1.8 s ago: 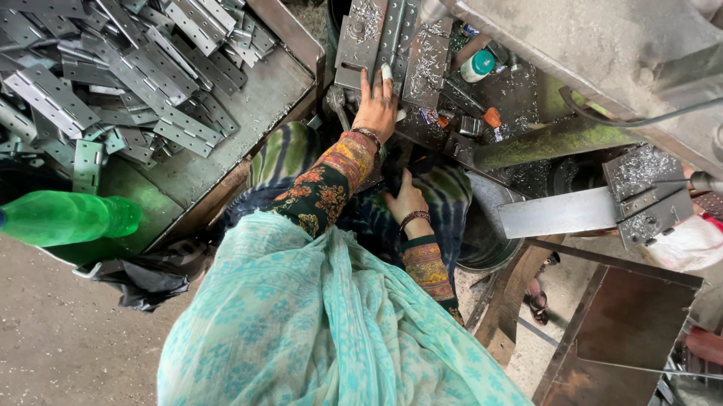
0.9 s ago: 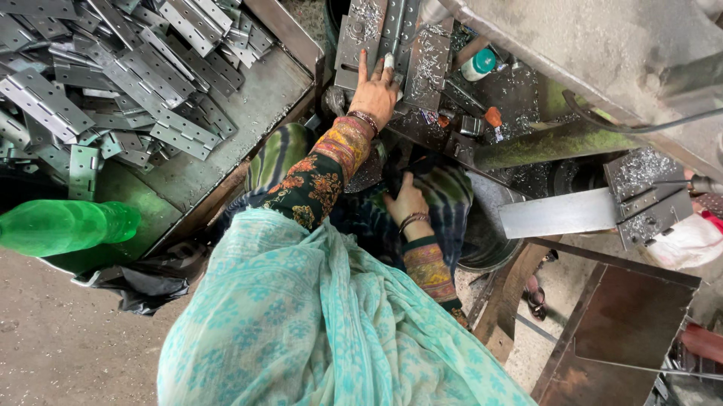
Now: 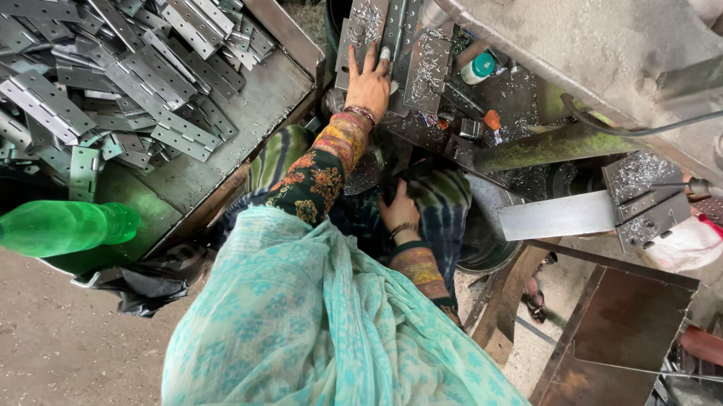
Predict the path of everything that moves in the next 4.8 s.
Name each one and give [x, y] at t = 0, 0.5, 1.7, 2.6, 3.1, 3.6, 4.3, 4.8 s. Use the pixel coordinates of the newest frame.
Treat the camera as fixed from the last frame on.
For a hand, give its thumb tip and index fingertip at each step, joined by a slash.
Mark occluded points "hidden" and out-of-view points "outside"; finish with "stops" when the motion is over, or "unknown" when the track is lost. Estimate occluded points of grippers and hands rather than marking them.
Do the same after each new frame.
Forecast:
steel hinge with holes: [400, 28] [398, 29] [405, 33] [403, 18] [408, 27] [399, 27] [386, 100] [423, 97]
left hand: [382, 89]/[385, 74] [380, 88]/[387, 67] [390, 90]/[391, 75] [381, 67]/[386, 53] [386, 55]/[391, 38] [382, 76]/[384, 63] [376, 116]/[379, 102] [389, 102]/[392, 90]
right hand: [380, 198]/[403, 176] [386, 194]/[407, 171] [380, 199]/[401, 179] [378, 196]/[400, 173] [376, 196]/[399, 175] [383, 194]/[406, 172] [387, 183]/[408, 165] [437, 119]/[444, 110]

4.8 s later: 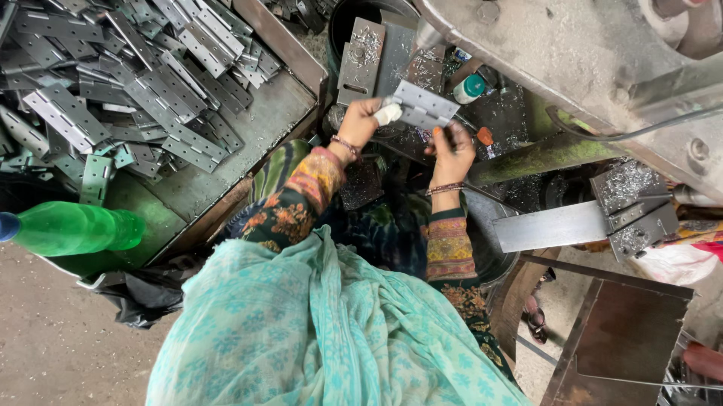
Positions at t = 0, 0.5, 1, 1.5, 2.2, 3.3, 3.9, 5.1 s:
steel hinge with holes: [425, 108] [390, 103] [394, 76] [396, 79] [394, 51] [371, 59] [369, 61] [402, 43]
left hand: [393, 112]/[395, 101] [383, 135]/[379, 112] [381, 115]/[380, 108] [378, 115]/[382, 102] [381, 85]/[380, 79] [356, 87]/[362, 72] [355, 93]/[361, 76] [390, 61]/[389, 47]
right hand: [438, 129]/[446, 120] [393, 141]/[394, 118] [383, 203]/[401, 179] [379, 212]/[402, 186] [374, 197]/[396, 177] [372, 203]/[394, 182] [376, 200]/[397, 171] [383, 176]/[401, 148]

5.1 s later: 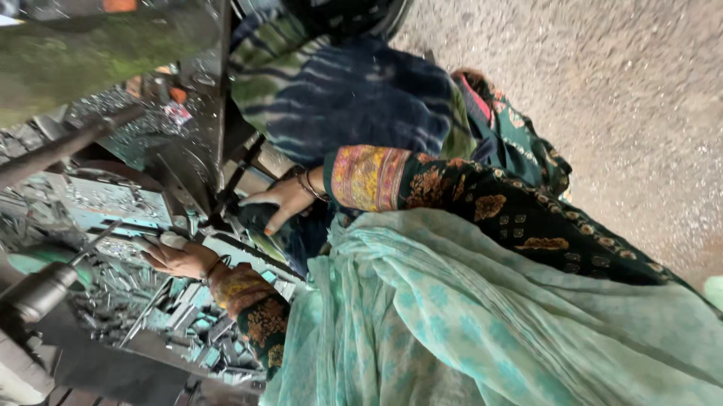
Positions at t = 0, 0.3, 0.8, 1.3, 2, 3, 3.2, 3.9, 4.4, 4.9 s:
steel hinge with holes: [133, 230] [144, 228] [149, 230] [144, 236] [156, 267] [150, 242] [132, 233] [133, 220] [135, 209] [135, 210]
left hand: [158, 238]/[149, 234] [173, 245]/[165, 241] [174, 233]/[166, 230] [175, 244]/[168, 241] [188, 265]/[183, 267] [210, 236]/[184, 237] [187, 225]/[172, 225] [177, 223]/[163, 223] [177, 218]/[165, 215] [163, 215]/[153, 213]
right hand: [271, 237]/[240, 204] [279, 235]/[243, 200] [285, 235]/[248, 200] [282, 240]/[245, 205] [276, 242]/[252, 220] [261, 200]/[249, 187] [265, 207]/[246, 174] [311, 187]/[279, 159] [302, 188]/[271, 158] [317, 182]/[286, 151]

